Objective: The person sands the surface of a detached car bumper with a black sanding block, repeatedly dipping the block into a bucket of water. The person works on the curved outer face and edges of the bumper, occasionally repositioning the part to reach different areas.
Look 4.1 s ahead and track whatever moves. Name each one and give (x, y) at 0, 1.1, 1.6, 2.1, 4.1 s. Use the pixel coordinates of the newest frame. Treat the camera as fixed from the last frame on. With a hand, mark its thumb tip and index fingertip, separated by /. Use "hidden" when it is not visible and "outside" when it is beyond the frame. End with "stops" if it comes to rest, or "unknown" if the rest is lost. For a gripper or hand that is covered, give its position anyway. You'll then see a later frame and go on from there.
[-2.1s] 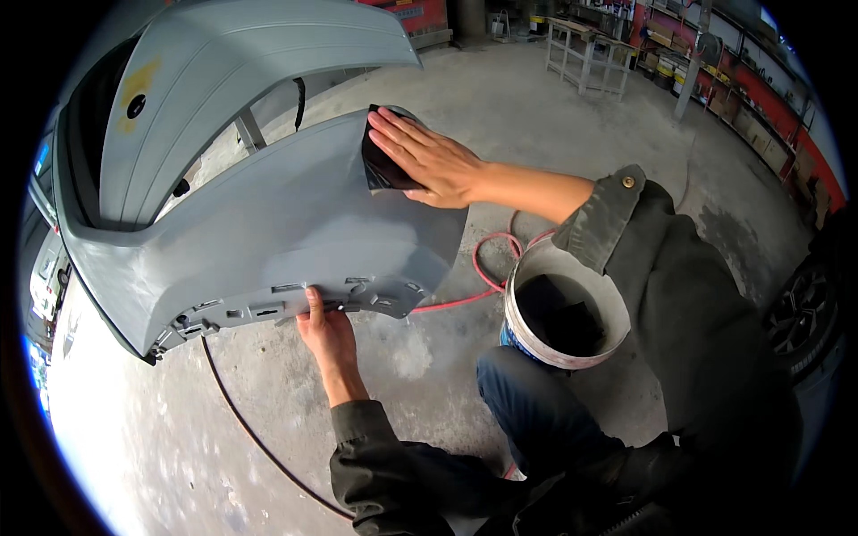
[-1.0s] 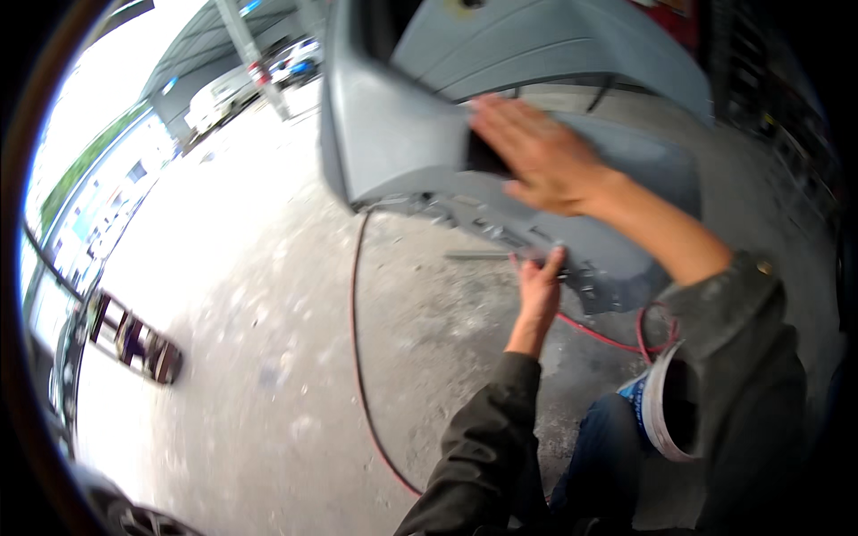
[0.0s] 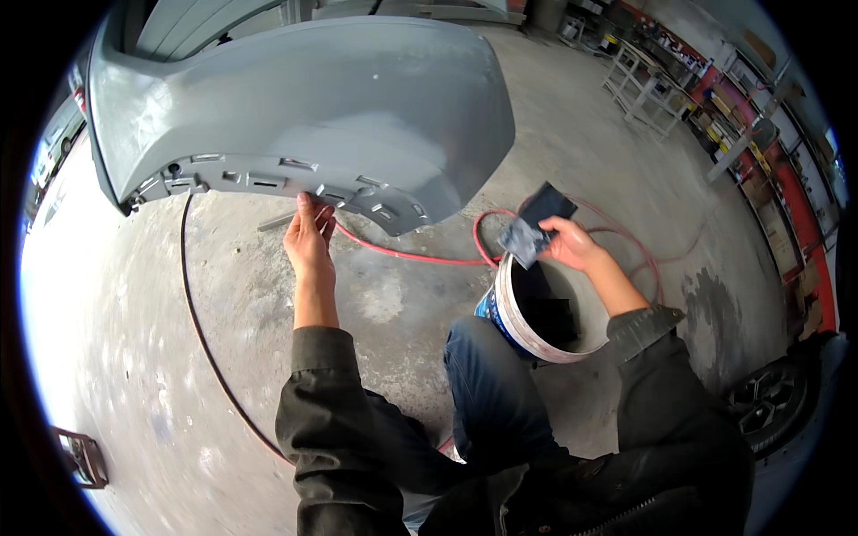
black sandpaper sheet: (536, 222) (426, 156) (390, 179) (405, 171) (522, 192)
left hand: (303, 194)/(320, 196) (301, 176)/(330, 166) (302, 172)/(333, 163) (295, 179)/(331, 164) (390, 245)/(382, 262)
right hand: (544, 222)/(531, 226) (410, 172)/(430, 154) (380, 180)/(388, 171) (394, 179)/(411, 170) (513, 181)/(523, 180)

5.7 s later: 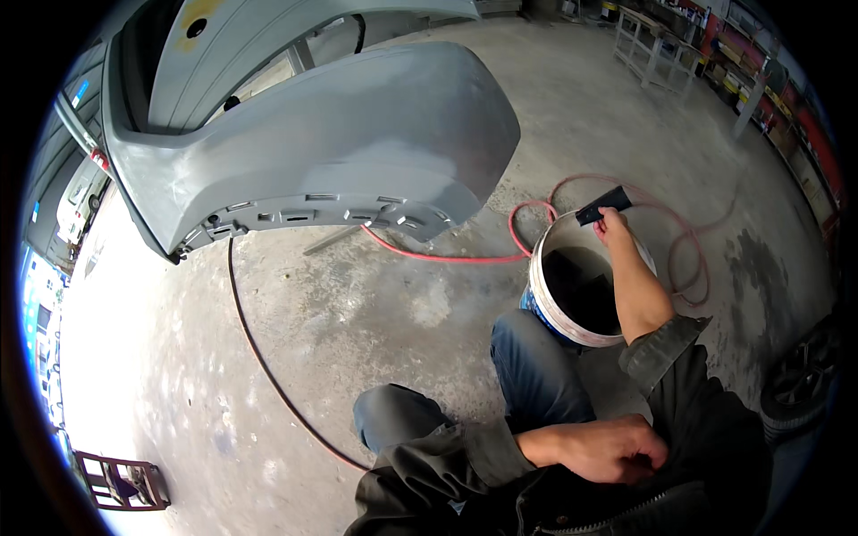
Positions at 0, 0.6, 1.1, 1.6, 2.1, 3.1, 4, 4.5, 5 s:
black sandpaper sheet: (603, 206) (582, 250) (510, 190) (380, 209) (401, 218) (348, 192) (247, 205) (195, 183) (187, 193)
left hand: (644, 476)/(639, 468) (378, 246)/(381, 246) (328, 213)/(344, 200) (332, 208)/(376, 192) (331, 207)/(370, 196) (344, 219)/(366, 201) (295, 225)/(304, 204) (294, 220)/(315, 205) (294, 221)/(318, 204)
right hand: (596, 206)/(600, 210) (579, 252)/(576, 255) (501, 196)/(514, 171) (387, 227)/(409, 179) (393, 231)/(413, 186) (361, 215)/(364, 157) (260, 193)/(216, 182) (215, 176)/(172, 168) (208, 180)/(171, 165)

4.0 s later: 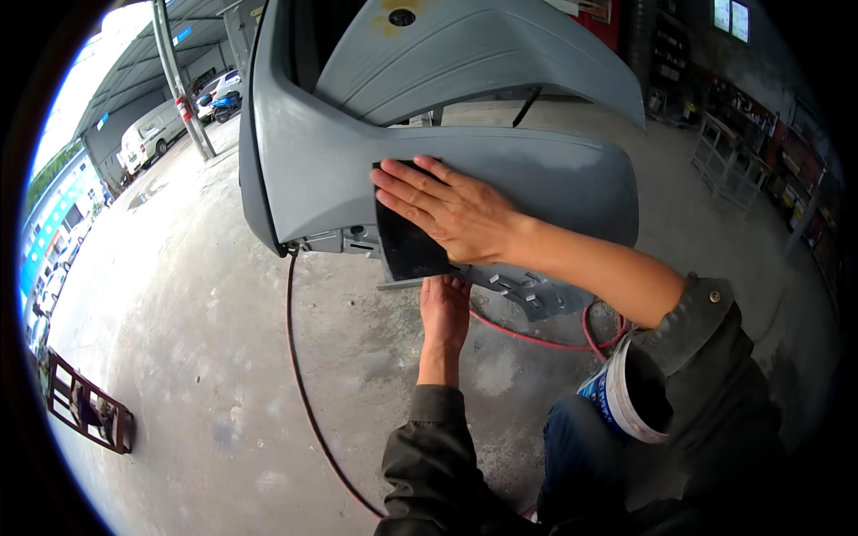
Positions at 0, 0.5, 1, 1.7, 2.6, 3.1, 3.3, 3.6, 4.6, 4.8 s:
black sandpaper sheet: (409, 228) (355, 177) (341, 184) (348, 211) (377, 204) (402, 195) (330, 168) (301, 182) (404, 188) (331, 160)
left hand: (431, 264)/(443, 246) (431, 258)/(455, 251) (431, 259)/(456, 251) (432, 263)/(450, 254) (443, 256)/(467, 249) (424, 259)/(447, 256) (426, 260)/(450, 250) (422, 259)/(444, 260) (419, 260)/(442, 248) (414, 262)/(436, 249)
right hand: (427, 221)/(382, 188) (381, 181)/(333, 149) (373, 182)/(333, 144) (370, 217)/(345, 160) (404, 200)/(364, 152) (414, 215)/(391, 148) (362, 201)/(348, 127) (339, 206)/(330, 130) (429, 214)/(412, 142) (344, 191)/(349, 134)

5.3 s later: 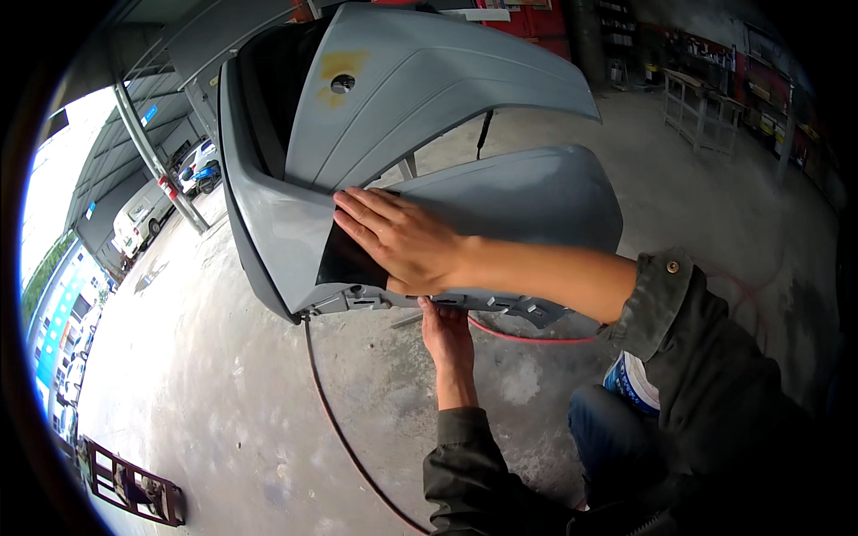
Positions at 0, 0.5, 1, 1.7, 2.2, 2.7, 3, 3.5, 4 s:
black sandpaper sheet: (354, 251) (343, 249) (465, 280) (624, 309) (690, 320) (441, 26) (368, 26) (363, 36) (361, 40)
left hand: (417, 301)/(435, 283) (422, 300)/(440, 281) (421, 299)/(440, 280) (446, 297)/(451, 287) (446, 314)/(444, 319) (326, 108)/(313, 95) (328, 123)/(316, 113) (327, 130)/(316, 119) (329, 137)/(315, 134)
right hand: (368, 270)/(336, 209) (351, 245)/(308, 212) (480, 283)/(440, 247) (634, 389)/(632, 393) (690, 322)/(681, 323) (440, 23)/(435, 36) (382, 23)/(355, 12) (376, 30)/(346, 28) (368, 32)/(345, 29)

